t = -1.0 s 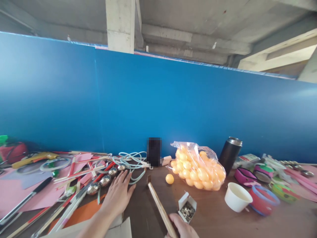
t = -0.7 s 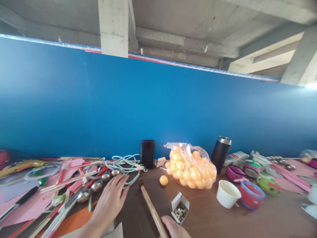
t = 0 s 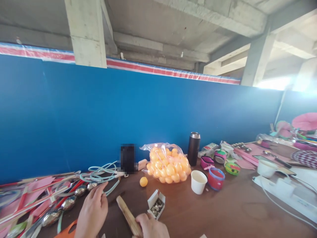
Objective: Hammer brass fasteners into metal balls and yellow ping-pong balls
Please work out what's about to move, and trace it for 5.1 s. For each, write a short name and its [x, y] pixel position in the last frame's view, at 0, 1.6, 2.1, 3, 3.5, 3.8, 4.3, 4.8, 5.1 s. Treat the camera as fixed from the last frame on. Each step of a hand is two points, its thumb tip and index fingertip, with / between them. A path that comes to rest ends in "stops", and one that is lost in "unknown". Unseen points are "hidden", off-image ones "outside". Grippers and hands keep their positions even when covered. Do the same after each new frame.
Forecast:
yellow ping-pong ball: hidden hidden hidden [146, 152] [136, 161] [131, 166] [110, 186] [106, 186] [107, 186]
clear bag of ping-pong balls: [167, 165] [161, 165] [156, 165] [133, 166] stops
left hand: [104, 194]/[107, 182] [125, 197]/[132, 194] [124, 197]/[132, 194] [121, 195]/[128, 188] [120, 194]/[128, 188] [119, 188]/[123, 184] [110, 183]/[115, 185] [106, 183]/[111, 187] [107, 183]/[112, 187]

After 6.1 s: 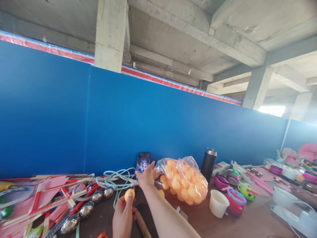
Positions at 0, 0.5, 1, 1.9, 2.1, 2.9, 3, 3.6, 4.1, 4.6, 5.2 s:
right hand: [139, 171]/[155, 162] [150, 184]/[141, 172] [158, 176]/[145, 163] [153, 181]/[142, 170] [151, 181]/[140, 172] [152, 183]/[141, 171] [151, 183]/[141, 171] [155, 182]/[144, 172] [156, 179]/[144, 171] [157, 180]/[146, 173] [156, 181]/[148, 172]

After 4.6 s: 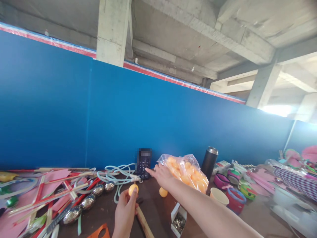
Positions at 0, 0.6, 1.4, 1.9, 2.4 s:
right hand: [157, 176]/[147, 169] [157, 177]/[149, 168] [157, 182]/[147, 170] [154, 190]/[148, 183] [177, 204]/[169, 200]

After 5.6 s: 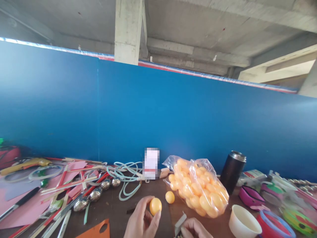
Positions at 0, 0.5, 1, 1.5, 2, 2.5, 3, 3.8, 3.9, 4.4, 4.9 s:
yellow ping-pong ball: [156, 206] [161, 212] [166, 218] [169, 224] [170, 228] [170, 230] [171, 230] [169, 232] [169, 233] [169, 229] [160, 212]
brass fastener: hidden hidden hidden [174, 237] [174, 234] [175, 235] hidden hidden hidden hidden [162, 214]
left hand: [157, 211]/[156, 201] [161, 217]/[160, 202] [170, 226]/[169, 208] [170, 231]/[171, 214] outside/[171, 216] outside/[173, 220] outside/[175, 219] outside/[175, 223] outside/[175, 224] outside/[175, 219] [163, 217]/[161, 202]

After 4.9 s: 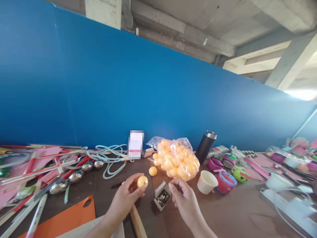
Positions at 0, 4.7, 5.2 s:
yellow ping-pong ball: [143, 182] [117, 171] [114, 171]
brass fastener: [145, 183] [119, 168] [117, 168]
left hand: [145, 185]/[144, 175] [116, 167]/[116, 168] [114, 166]/[114, 168]

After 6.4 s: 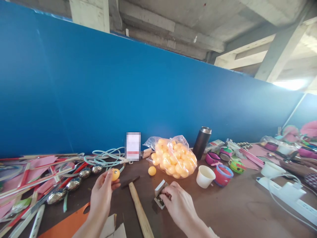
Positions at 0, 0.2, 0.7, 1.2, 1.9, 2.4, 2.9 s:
yellow ping-pong ball: [114, 175] [115, 175] [120, 174] [145, 190] [147, 194] [149, 196] [149, 198]
brass fastener: [114, 173] [116, 173] [121, 173] [146, 190] [148, 194] [150, 197] [150, 198]
brass fastener: hidden hidden [162, 189] [155, 198] [154, 196] stops
left hand: [114, 173]/[113, 171] [113, 172]/[113, 171] [119, 170]/[120, 168] [143, 183]/[148, 182] [146, 186]/[151, 186] [148, 188]/[152, 188] [148, 189]/[153, 191]
right hand: [165, 195]/[163, 198] [164, 194]/[162, 197] [163, 186]/[165, 190] [158, 195]/[158, 199] [156, 195]/[155, 201] stops

